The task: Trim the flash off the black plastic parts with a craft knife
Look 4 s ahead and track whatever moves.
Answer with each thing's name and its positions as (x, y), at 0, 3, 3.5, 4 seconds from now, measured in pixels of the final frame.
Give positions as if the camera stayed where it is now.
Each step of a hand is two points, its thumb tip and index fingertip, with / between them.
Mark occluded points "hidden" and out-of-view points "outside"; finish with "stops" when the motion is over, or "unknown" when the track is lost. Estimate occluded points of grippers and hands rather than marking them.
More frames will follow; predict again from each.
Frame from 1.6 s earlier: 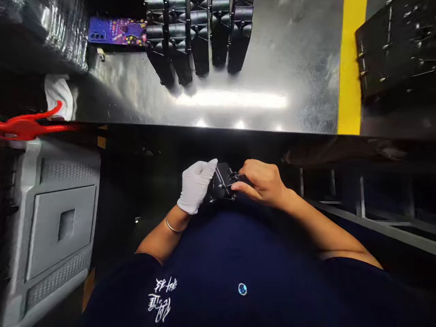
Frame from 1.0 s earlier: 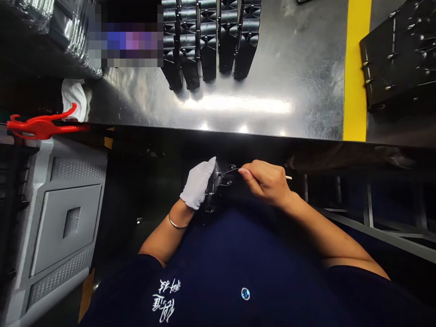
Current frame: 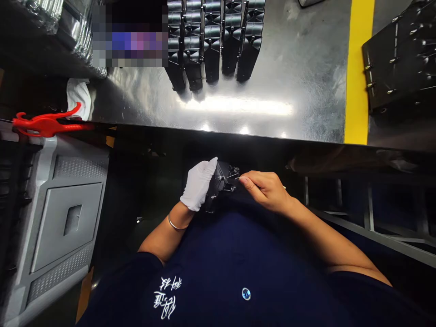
white cloth glove: (198, 183) hidden hidden (254, 140)

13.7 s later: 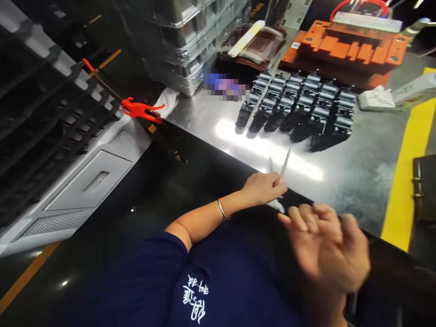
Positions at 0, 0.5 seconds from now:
white cloth glove: (275, 203) (283, 207)
left hand: (285, 186)/(274, 191) (283, 193)/(269, 199)
right hand: (344, 212)/(314, 211) (327, 214)/(307, 214)

